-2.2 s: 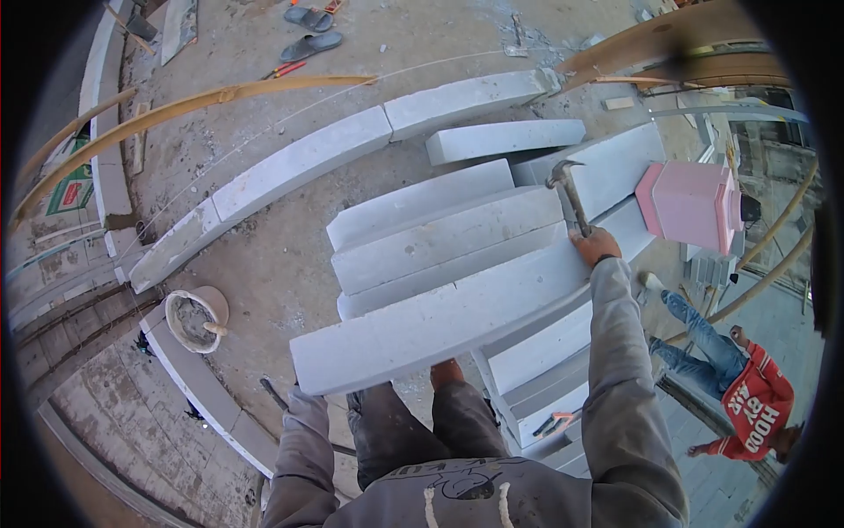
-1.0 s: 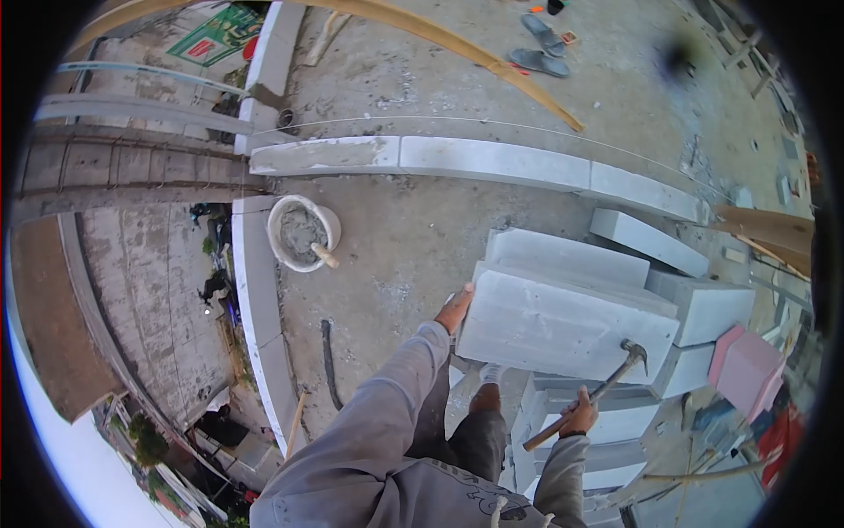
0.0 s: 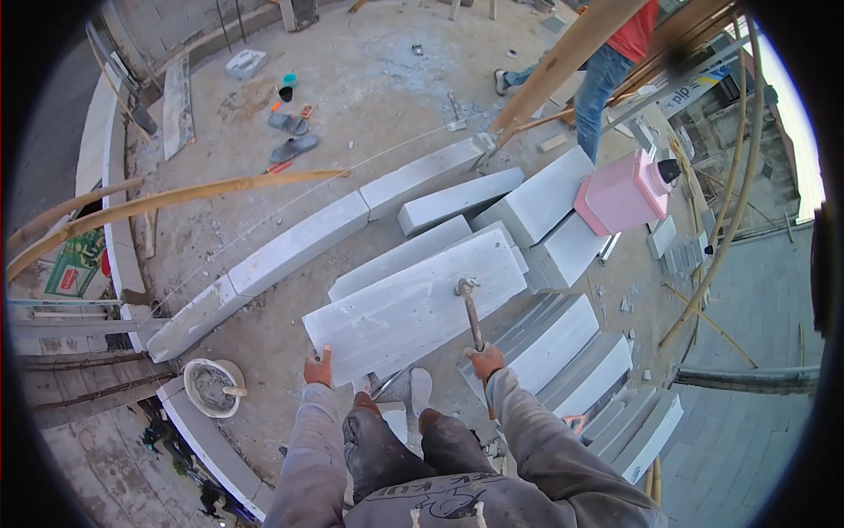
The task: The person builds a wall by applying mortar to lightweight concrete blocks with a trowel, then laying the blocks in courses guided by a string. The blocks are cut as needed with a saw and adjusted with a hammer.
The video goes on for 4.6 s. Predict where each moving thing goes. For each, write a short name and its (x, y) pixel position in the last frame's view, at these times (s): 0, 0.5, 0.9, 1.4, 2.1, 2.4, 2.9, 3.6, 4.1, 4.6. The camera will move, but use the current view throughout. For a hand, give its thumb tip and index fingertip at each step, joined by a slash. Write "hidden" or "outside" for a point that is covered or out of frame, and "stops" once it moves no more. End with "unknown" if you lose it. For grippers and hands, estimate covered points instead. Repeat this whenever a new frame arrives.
claw hammer with wooden handle: (476, 333) (513, 407) (521, 422) (514, 400) (431, 310) (427, 308) (427, 308) (427, 308) (427, 308) hidden
left hand: (330, 348)/(319, 351) (347, 427)/(346, 436) (348, 431)/(344, 436) (345, 388)/(344, 395) (267, 331)/(266, 339) (299, 339)/(287, 337) (384, 296)/(369, 289) (488, 247)/(475, 234) (484, 186)/(477, 179) (494, 156)/(486, 145)
right hand: (469, 351)/(475, 354) (518, 418)/(521, 411) (526, 438)/(526, 434) (510, 411)/(511, 417) (419, 320)/(421, 325) (455, 380)/(460, 383) (494, 357)/(495, 364) (544, 191)/(557, 188) (536, 185)/(551, 183) unknown

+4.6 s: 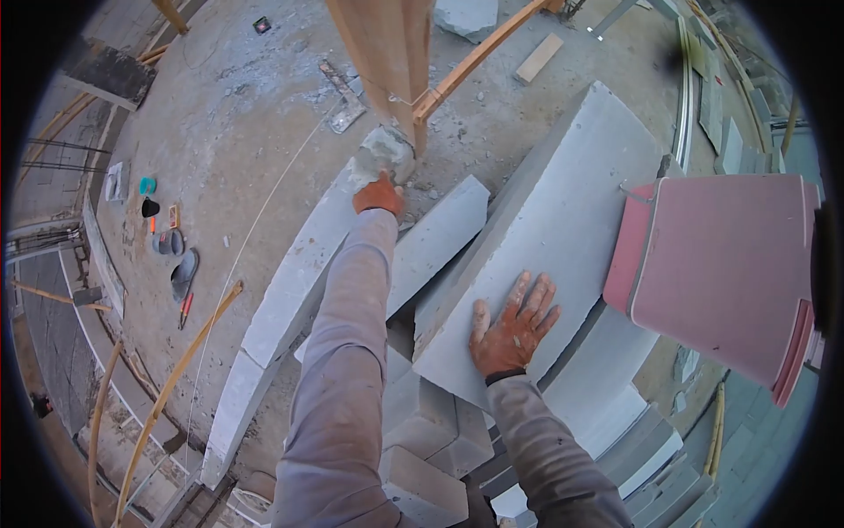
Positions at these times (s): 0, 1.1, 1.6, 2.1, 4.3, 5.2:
left hand: (401, 190)/(379, 169) (382, 175)/(367, 162) (405, 170)/(391, 148) (347, 286)/(332, 270) outside outside

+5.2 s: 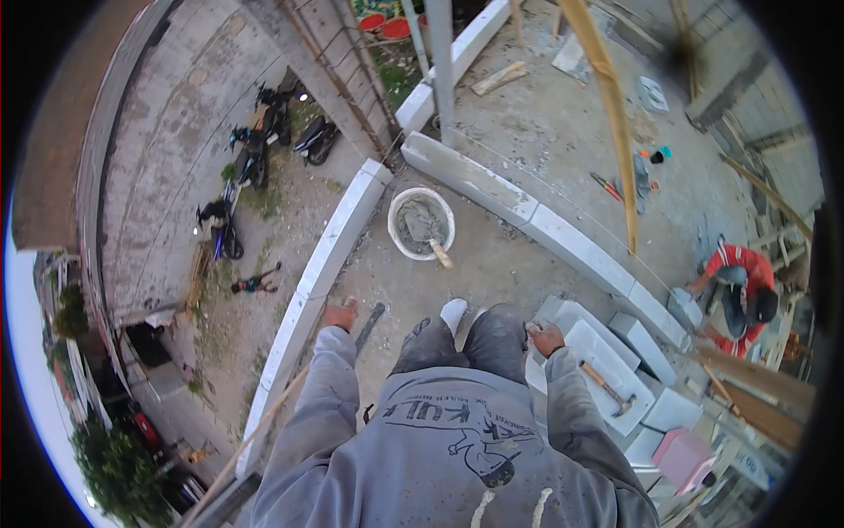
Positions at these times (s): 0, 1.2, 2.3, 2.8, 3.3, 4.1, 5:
mortar trowel: (438, 251) (463, 224) (513, 210) (487, 200) (455, 182) (469, 223) (449, 172)
left hand: (353, 297)/(352, 303) (387, 301)/(374, 292) (386, 290)/(373, 280) (380, 289)/(367, 280) (376, 286)/(364, 280) (383, 291)/(368, 284) (376, 286)/(363, 281)
right hand: (529, 325)/(531, 327) (462, 250)/(474, 247) (499, 223)/(503, 225) (471, 212)/(476, 215) (441, 198)/(445, 199) (457, 246)/(471, 241) (439, 187)/(442, 191)

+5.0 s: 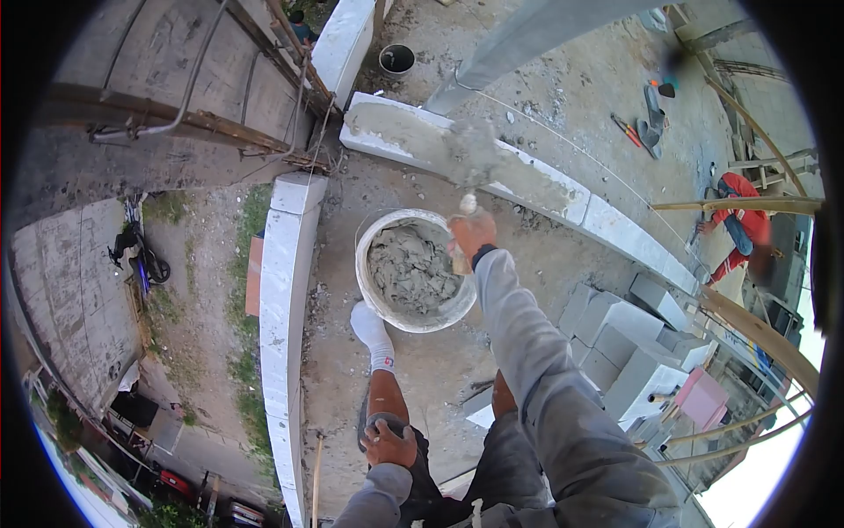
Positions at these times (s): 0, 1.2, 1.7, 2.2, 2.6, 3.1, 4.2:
mortar trowel: (470, 182) (402, 163) (391, 151) (387, 212) (442, 292) (465, 200) (364, 152)
right hand: (456, 218)/(458, 221) (390, 206)/(393, 206) (395, 197)/(398, 199) (403, 265)/(408, 267) (461, 340)/(471, 319) (449, 238)/(452, 239) (355, 192)/(350, 205)

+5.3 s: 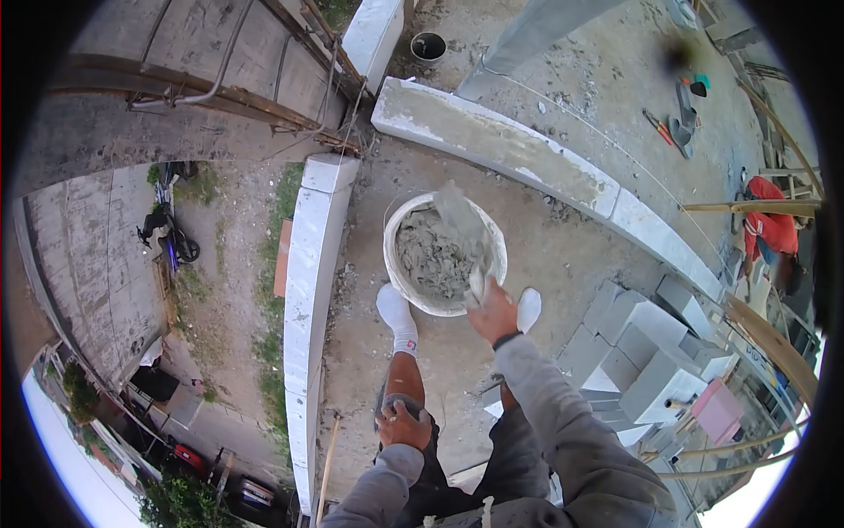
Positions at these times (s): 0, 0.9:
mortar trowel: (467, 251) (467, 289)
white mortar bucket: (444, 253) (461, 260)
left hand: (424, 415)/(395, 401) (409, 218)/(390, 220)
right hand: (473, 298)/(484, 279) (465, 318)/(471, 309)

